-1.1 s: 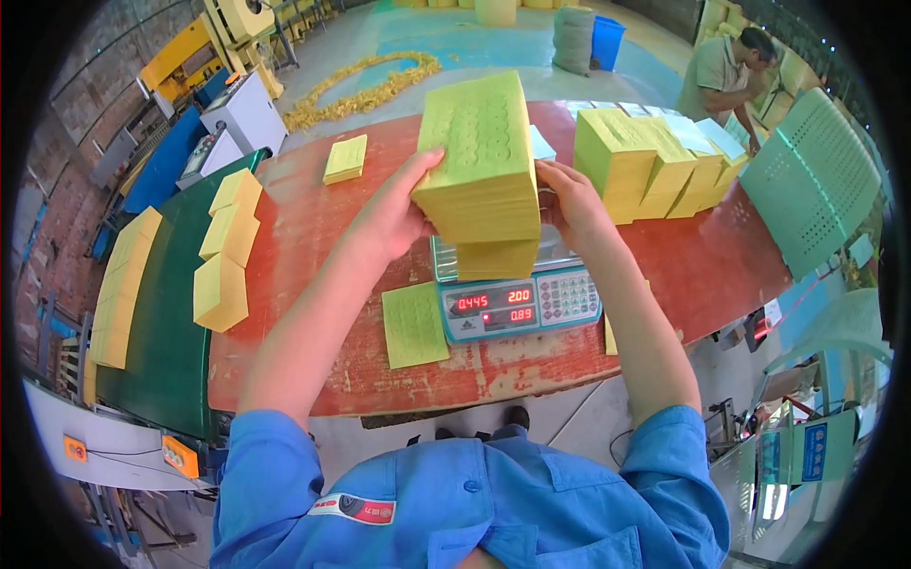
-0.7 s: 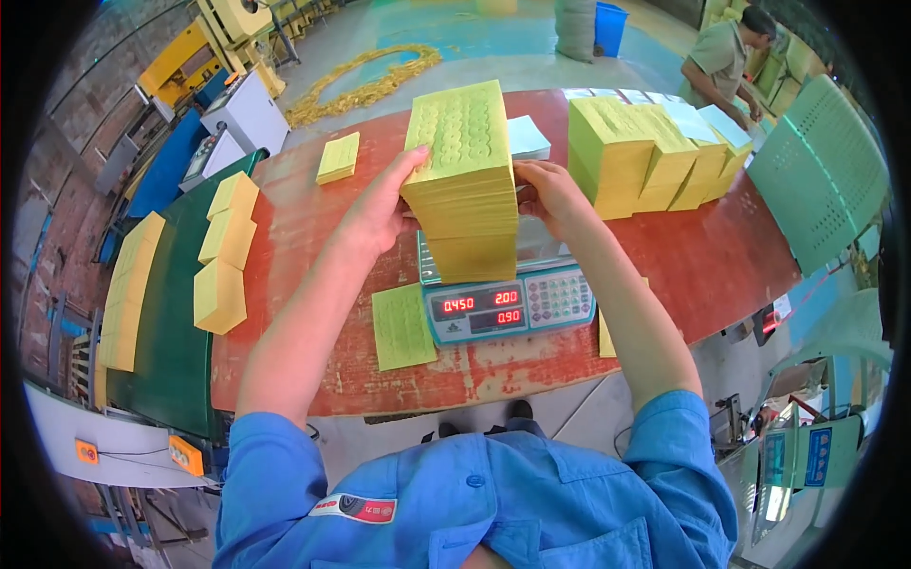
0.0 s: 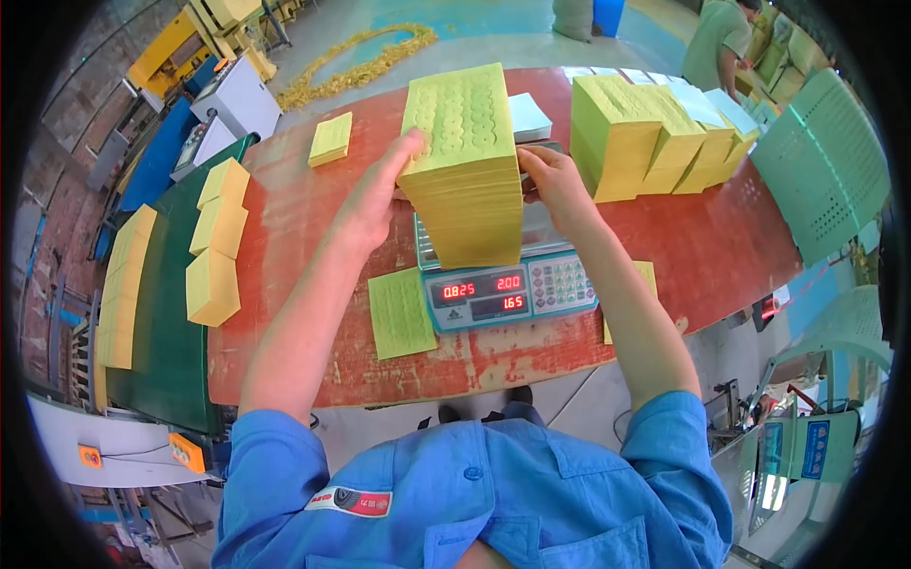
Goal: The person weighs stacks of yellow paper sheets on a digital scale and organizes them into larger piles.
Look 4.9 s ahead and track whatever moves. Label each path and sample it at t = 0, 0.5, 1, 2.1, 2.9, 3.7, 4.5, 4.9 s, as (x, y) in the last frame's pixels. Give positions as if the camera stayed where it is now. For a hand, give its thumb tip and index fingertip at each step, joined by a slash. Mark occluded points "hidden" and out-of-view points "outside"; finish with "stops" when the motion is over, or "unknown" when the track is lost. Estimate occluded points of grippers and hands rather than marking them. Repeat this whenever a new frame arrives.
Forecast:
tall stack of yellow paper sheets: (464, 168) (476, 157) (477, 159) (477, 159) (477, 159) (472, 179) (751, 232) (805, 211)
left hand: (413, 133)/(433, 149) (427, 165)/(445, 162) (307, 274)/(300, 270) (310, 369)/(291, 362) (387, 89)/(388, 113) (402, 137)/(412, 148) (713, 212)/(702, 226) (785, 202)/(759, 195)
right hand: (518, 152)/(506, 155) (521, 134)/(501, 134) (596, 172)/(579, 163) (686, 281)/(686, 267) (513, 123)/(494, 128) (529, 263)/(510, 267) (725, 279)/(715, 277) (760, 275)/(774, 268)

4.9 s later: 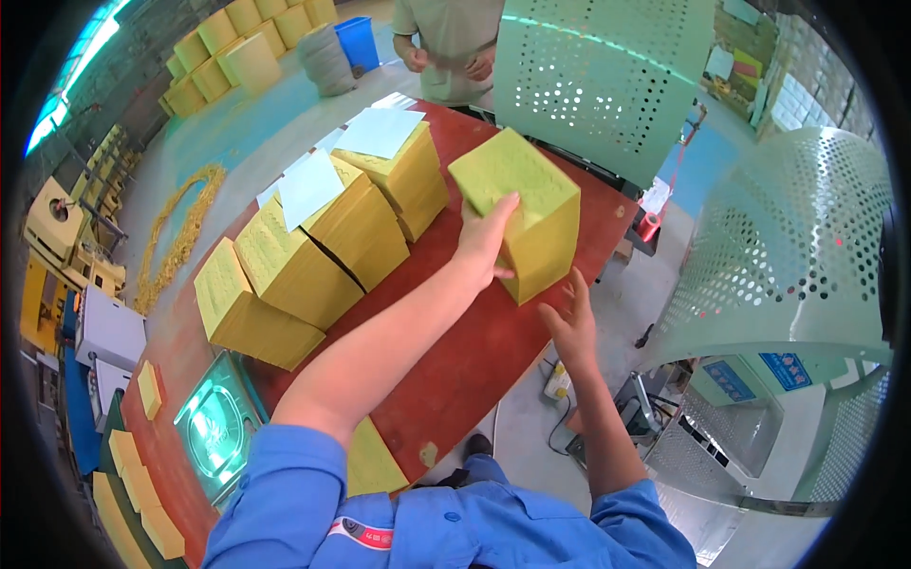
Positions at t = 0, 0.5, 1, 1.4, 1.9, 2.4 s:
tall stack of yellow paper sheets: (521, 213) (499, 156) (450, 123) (454, 141) stops
left hand: (516, 193)/(490, 200) (473, 246)/(459, 239) (266, 457)/(281, 444) (228, 502)/(232, 489) (223, 563)/(220, 565) (222, 561)/(223, 566)
right hand: (549, 299)/(573, 267) (515, 220)/(550, 192) (470, 197)/(497, 167) (514, 260)/(516, 239) (483, 368)/(482, 347) (477, 365)/(478, 345)

